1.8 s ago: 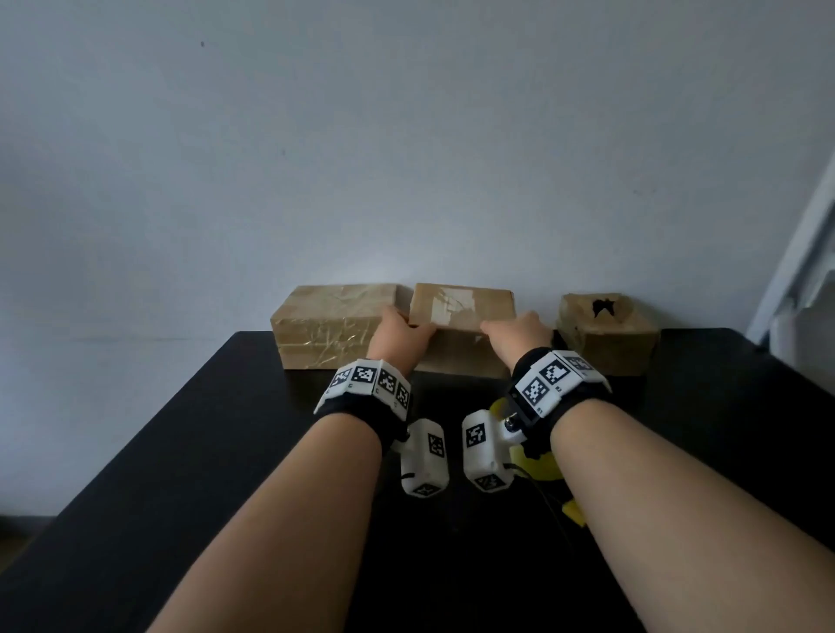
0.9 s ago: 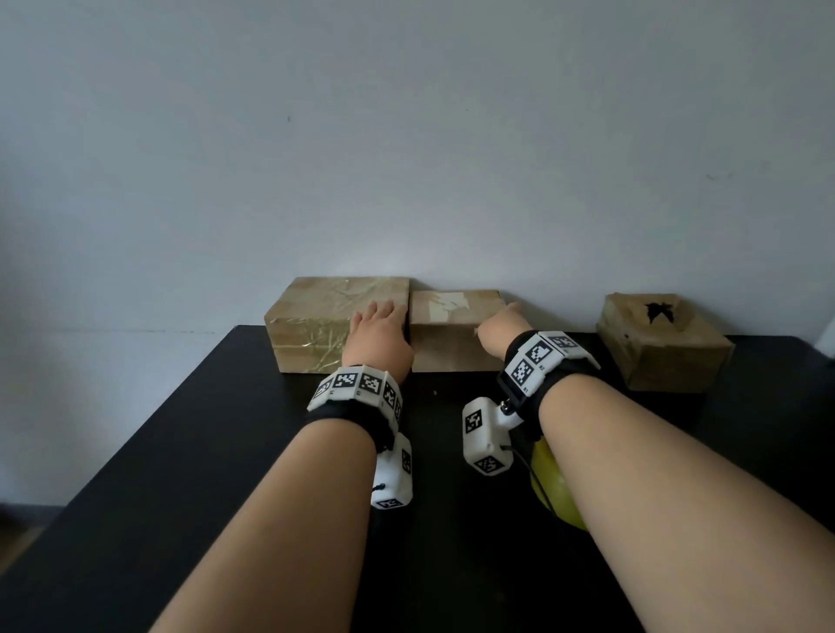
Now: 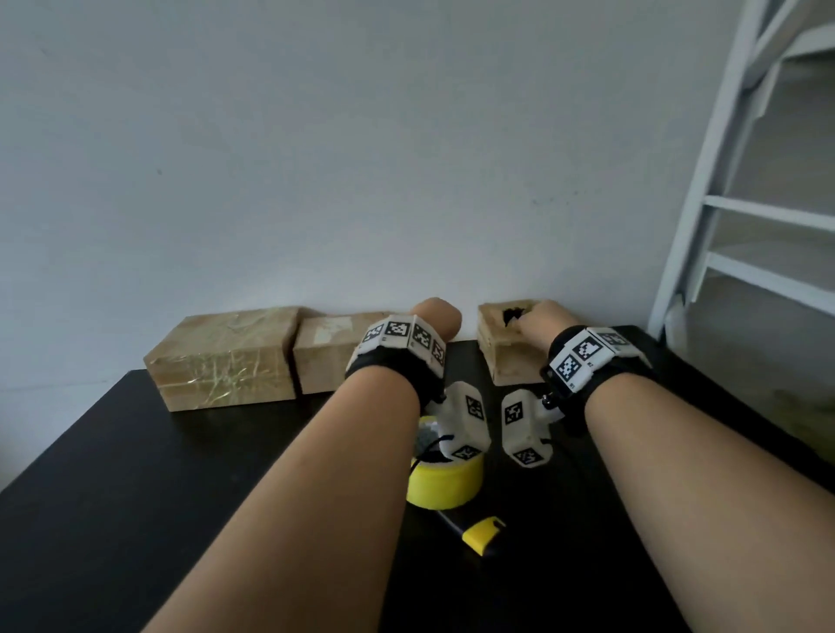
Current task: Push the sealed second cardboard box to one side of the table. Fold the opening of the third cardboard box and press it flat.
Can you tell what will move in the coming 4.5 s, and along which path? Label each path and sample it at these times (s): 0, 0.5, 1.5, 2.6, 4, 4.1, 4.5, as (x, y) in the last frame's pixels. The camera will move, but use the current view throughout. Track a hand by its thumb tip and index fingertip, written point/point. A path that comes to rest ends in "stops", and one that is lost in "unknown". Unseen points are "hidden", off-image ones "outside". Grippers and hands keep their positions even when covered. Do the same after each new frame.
cardboard box with torn opening: (513, 342) (517, 337) (406, 284) (266, 475) (275, 475) (277, 476) (294, 459)
left hand: (435, 333)/(441, 325) (496, 343)/(493, 342) (387, 327)/(384, 312) (195, 484)/(185, 518) (248, 476)/(256, 432) (250, 473)/(259, 438) (264, 457)/(260, 423)
right hand: (516, 318)/(525, 324) (540, 339)/(544, 352) (453, 320)/(456, 288) (292, 461)/(307, 390) (291, 453)/(268, 456) (292, 455)/(270, 462) (303, 442)/(320, 412)

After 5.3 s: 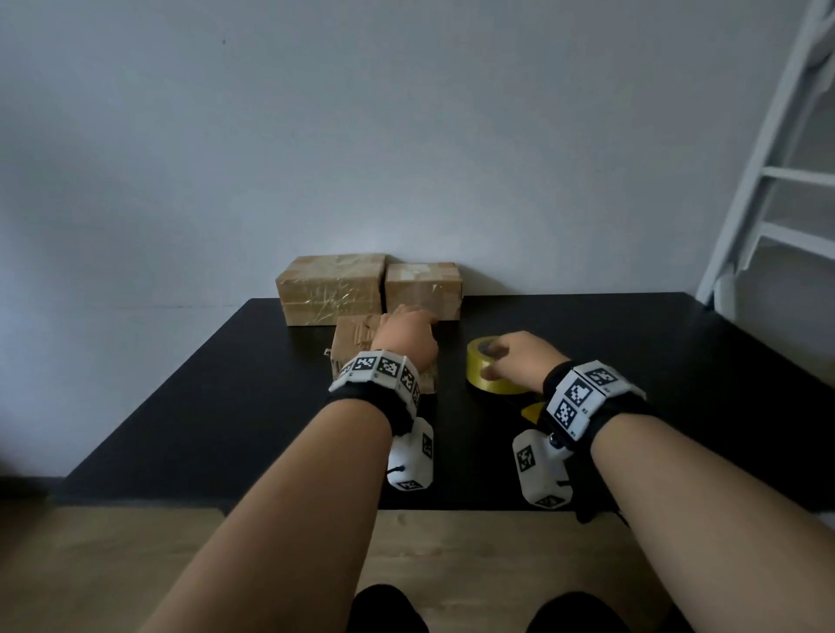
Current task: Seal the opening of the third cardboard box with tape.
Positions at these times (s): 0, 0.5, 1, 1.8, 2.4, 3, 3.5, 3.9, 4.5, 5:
cardboard box with torn opening: (372, 350) (371, 347) (365, 322) stops
yellow tape roll: (498, 364) (496, 336) (470, 348) (439, 331) (440, 322) (442, 315) stops
left hand: (426, 334)/(436, 316) (431, 326)/(441, 312) (459, 322)/(456, 334) (435, 319)/(435, 315) (437, 324)/(436, 312) (436, 324)/(435, 309) (430, 317)/(435, 314) (440, 330)/(441, 312) (443, 335)/(442, 310) (437, 326)/(440, 310)
right hand: (489, 369)/(488, 351) (515, 344)/(505, 326) (478, 334)/(476, 329) (454, 328)/(449, 321) (455, 323)/(447, 320) (449, 315)/(443, 310) (450, 329)/(436, 313) (451, 319)/(448, 328) (454, 316)/(459, 323) (447, 328)/(442, 330)

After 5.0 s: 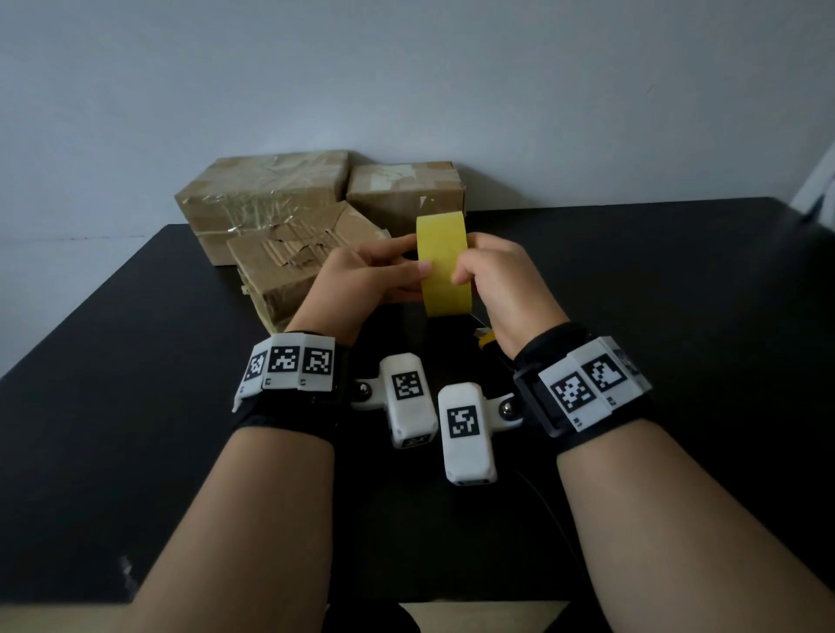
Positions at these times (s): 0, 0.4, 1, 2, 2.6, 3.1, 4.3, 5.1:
left hand: (428, 268)/(431, 238) (436, 289)/(438, 240) (427, 264)/(435, 240) (430, 263)/(425, 227) (431, 271)/(425, 227) (428, 263)/(423, 226) (437, 270)/(415, 226) (416, 253)/(414, 227)
right hand: (445, 274)/(436, 274) (453, 249)/(450, 262) (438, 258)/(432, 265) (444, 249)/(432, 256) (447, 258)/(439, 265) (449, 273)/(443, 270) (446, 265)/(445, 269) (448, 273)/(433, 274)

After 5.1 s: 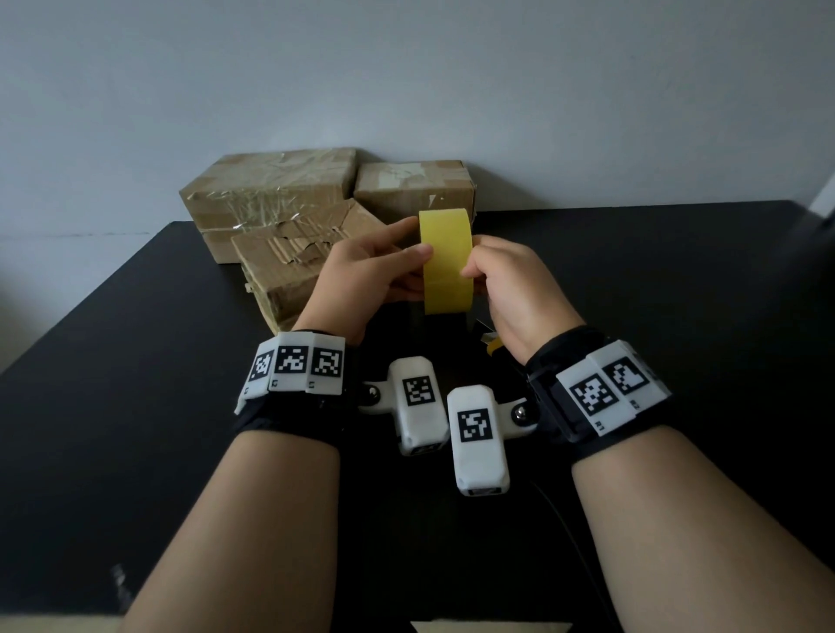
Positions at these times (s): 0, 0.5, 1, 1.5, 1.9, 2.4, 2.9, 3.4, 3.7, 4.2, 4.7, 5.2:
left hand: (425, 251)/(423, 224) (418, 239)/(421, 223) (417, 237)/(425, 221) (435, 253)/(422, 221) (419, 231)/(404, 218) (439, 249)/(424, 218) (436, 249)/(420, 216) (441, 255)/(416, 216) (434, 249)/(412, 219) (428, 238)/(413, 218) (425, 246)/(413, 218) (428, 252)/(413, 218)
right hand: (460, 272)/(444, 273) (452, 252)/(434, 259) (459, 287)/(426, 255) (456, 230)/(438, 240) (440, 256)/(420, 244) (460, 248)/(440, 254) (458, 284)/(447, 275) (459, 255)/(446, 260) (459, 281)/(436, 261) (452, 270)/(439, 265) (451, 252)/(433, 265) (460, 278)/(434, 244)

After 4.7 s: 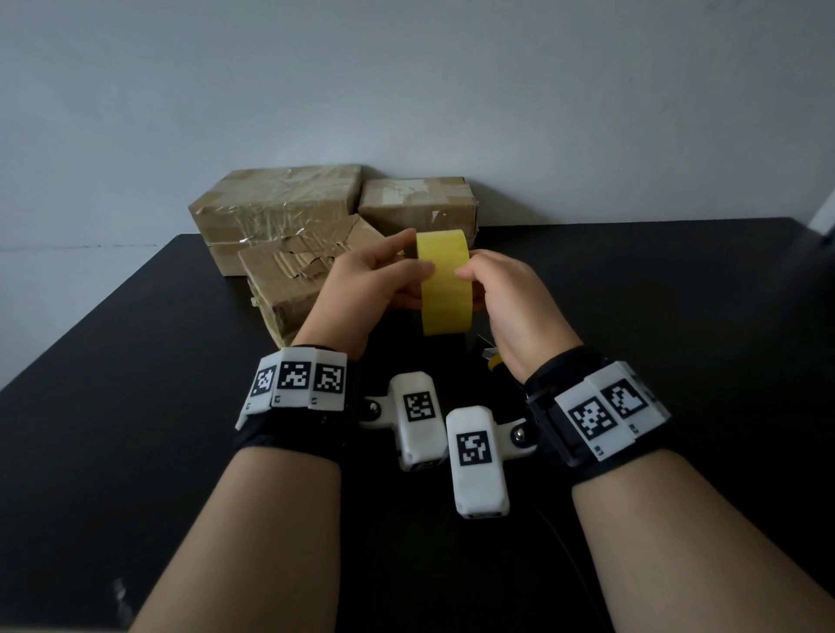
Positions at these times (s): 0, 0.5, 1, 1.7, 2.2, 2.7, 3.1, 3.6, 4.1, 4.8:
left hand: (428, 263)/(416, 234) (431, 269)/(417, 234) (423, 263)/(417, 237) (426, 264)/(421, 236) (427, 269)/(420, 240) (438, 287)/(413, 256) (434, 281)/(413, 256) (435, 284)/(414, 262) (431, 276)/(415, 260) (429, 264)/(440, 237)
right hand: (453, 269)/(436, 282) (462, 294)/(437, 260) (464, 287)/(433, 264) (464, 277)/(440, 267) (460, 286)/(435, 256) (465, 288)/(439, 268) (461, 277)/(438, 259) (465, 295)/(438, 250) (464, 303)/(438, 252) (477, 310)/(453, 265)

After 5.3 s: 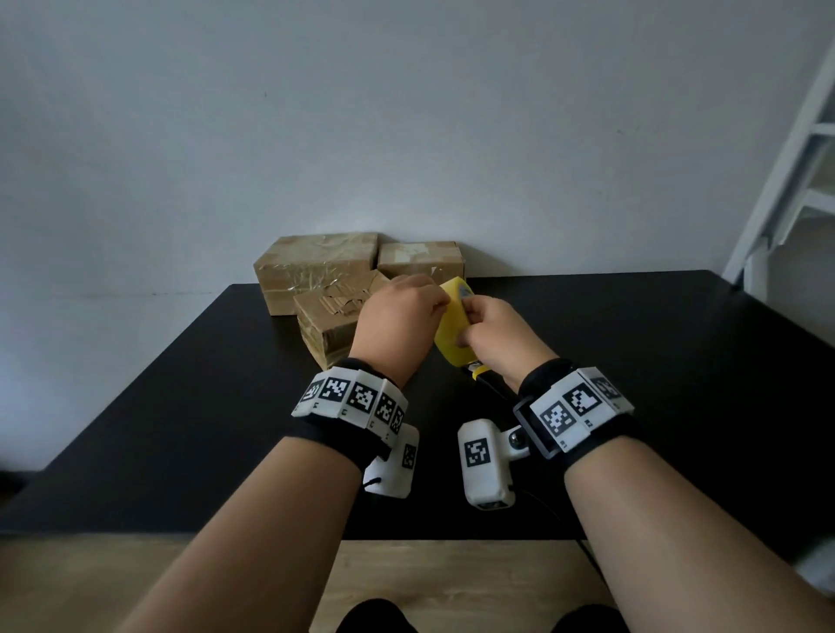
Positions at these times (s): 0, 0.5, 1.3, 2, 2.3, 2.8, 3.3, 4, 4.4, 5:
cardboard box with torn opening: (341, 315) (341, 315) (341, 315) (341, 315) (341, 315) (346, 311) (365, 317) (366, 316) (381, 333) (404, 363)
yellow tape roll: (458, 321) (454, 328) (456, 350) (476, 359) (468, 358) (479, 356) (478, 350) (478, 349) (473, 352) (495, 368)
left hand: (441, 308)/(442, 312) (431, 297)/(435, 299) (431, 306)/(434, 306) (430, 270)/(432, 271) (426, 271)/(430, 271) (397, 321)/(401, 283) (368, 322)/(402, 306) (395, 329)/(391, 275) (383, 340)/(396, 289) (459, 332)/(458, 316)
right hand: (459, 335)/(446, 303) (443, 320)/(448, 302) (451, 316)/(450, 318) (458, 302)/(454, 292) (458, 293)/(455, 305) (470, 297)/(463, 302) (469, 290)/(462, 293) (467, 292)/(459, 297) (463, 294)/(457, 298) (482, 301)/(480, 319)

